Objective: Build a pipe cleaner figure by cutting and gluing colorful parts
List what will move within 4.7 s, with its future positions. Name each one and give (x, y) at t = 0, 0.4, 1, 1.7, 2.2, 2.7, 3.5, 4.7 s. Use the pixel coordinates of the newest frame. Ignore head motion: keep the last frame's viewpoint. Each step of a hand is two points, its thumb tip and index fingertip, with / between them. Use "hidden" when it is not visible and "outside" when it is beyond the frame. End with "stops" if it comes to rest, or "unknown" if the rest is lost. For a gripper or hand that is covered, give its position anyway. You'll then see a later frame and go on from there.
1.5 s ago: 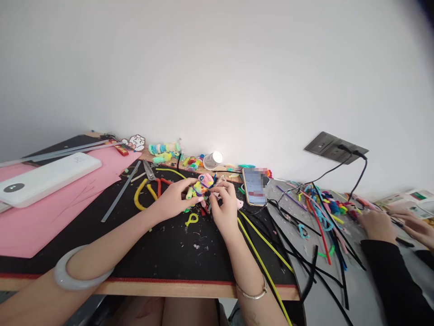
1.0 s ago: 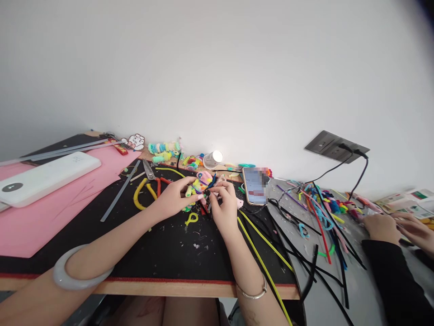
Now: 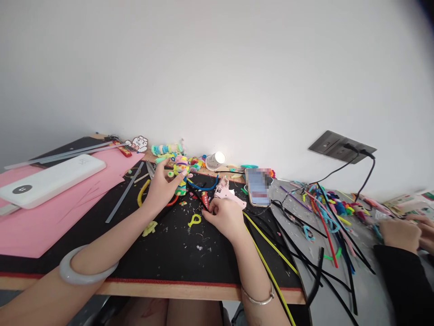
colorful pipe cleaner figure: (180, 170) (181, 174) (186, 177) stops
black pipe cleaner: (194, 193) (206, 168) (174, 169) (161, 167) (157, 164) (168, 160) (154, 166) (125, 176)
left hand: (185, 172)/(172, 158) (187, 177)/(171, 160) (198, 186)/(199, 179) (202, 187)/(197, 204) (199, 182)/(195, 199) (205, 192)/(200, 200) (203, 190)/(199, 198) (176, 168)/(172, 169)
right hand: (206, 211)/(212, 214) (227, 192)/(226, 197) (216, 196)/(213, 197) (216, 195)/(216, 206) (212, 200)/(211, 201) (207, 202)/(208, 203) (213, 198)/(207, 197) (220, 192)/(216, 196)

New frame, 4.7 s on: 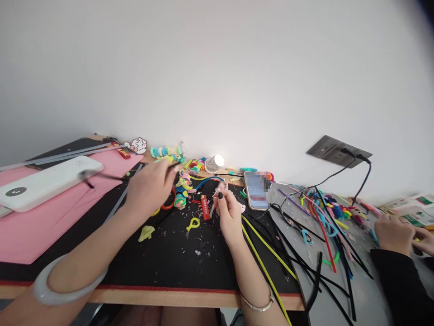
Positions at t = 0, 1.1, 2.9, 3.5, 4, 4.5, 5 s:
black pipe cleaner: (123, 179) (140, 176) (134, 210) stops
red lighter: (205, 208) (205, 208) (225, 203) stops
left hand: (175, 172)/(171, 172) (187, 190)/(180, 196) (198, 200)/(189, 208) (197, 200)/(189, 208) (197, 201)/(191, 208) (197, 200)/(191, 208) (197, 198)/(195, 202)
right hand: (220, 196)/(215, 199) (217, 199)/(218, 201) (228, 196)/(225, 206) (225, 197)/(222, 207) (222, 196)/(221, 209) unknown

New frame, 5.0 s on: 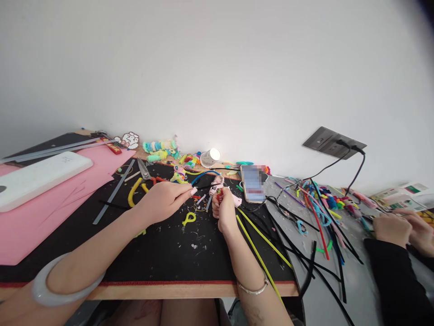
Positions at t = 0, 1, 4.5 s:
black pipe cleaner: (125, 207) (197, 181) (127, 206)
left hand: (192, 192)/(191, 197) (189, 182)/(188, 192) (189, 191)/(185, 199)

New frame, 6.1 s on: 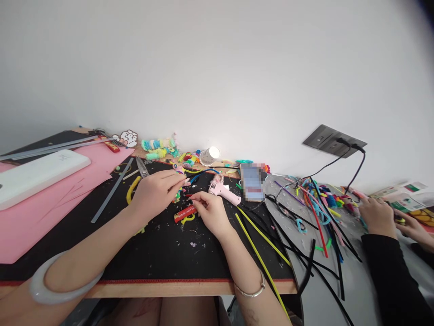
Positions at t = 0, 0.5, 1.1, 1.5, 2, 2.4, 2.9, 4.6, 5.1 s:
black pipe cleaner: (193, 183) (192, 182) (192, 179) (194, 183) (196, 185) (125, 206) (127, 215) (124, 208) (125, 208)
red lighter: (185, 213) (188, 207) (216, 188) (219, 194) (222, 194) (219, 190) (221, 189) hidden hidden
left hand: (182, 181)/(185, 180) (181, 180)/(185, 179) (182, 178)/(181, 184) (184, 179)/(181, 189) (188, 183)/(187, 191) (190, 186)/(192, 187) (197, 193)/(189, 205) (192, 192)/(192, 195) (193, 192)/(192, 195)
right hand: (194, 201)/(188, 201) (184, 211)/(183, 206) (221, 183)/(212, 189) (224, 181)/(217, 198) (229, 181)/(221, 197) (206, 188)/(205, 191) (210, 186)/(212, 190) unknown

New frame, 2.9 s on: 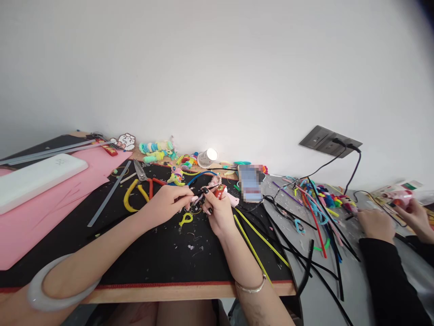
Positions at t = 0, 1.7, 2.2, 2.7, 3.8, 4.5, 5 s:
black pipe cleaner: (123, 218) (121, 212) (122, 211) (122, 211) (164, 169) (137, 164) (137, 166)
red lighter: (218, 191) hidden hidden (217, 194) (191, 201) (189, 202) (183, 207)
left hand: (194, 196)/(187, 207) (189, 194)/(190, 197) (190, 194)/(189, 198) (190, 194)/(189, 197) (165, 171)/(165, 173) (148, 183)/(129, 176) (146, 183)/(134, 177)

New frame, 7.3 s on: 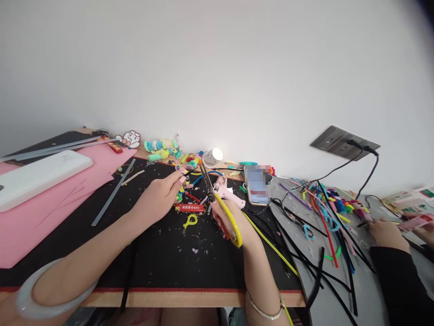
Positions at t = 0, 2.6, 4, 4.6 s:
black pipe cleaner: (132, 263) (192, 193) (192, 183) (195, 185)
scissors with yellow and red handles: (214, 197) hidden (221, 210) (216, 215)
left hand: (183, 180)/(185, 185) (185, 195)/(177, 207) (185, 187)/(181, 196) (191, 192)/(186, 202)

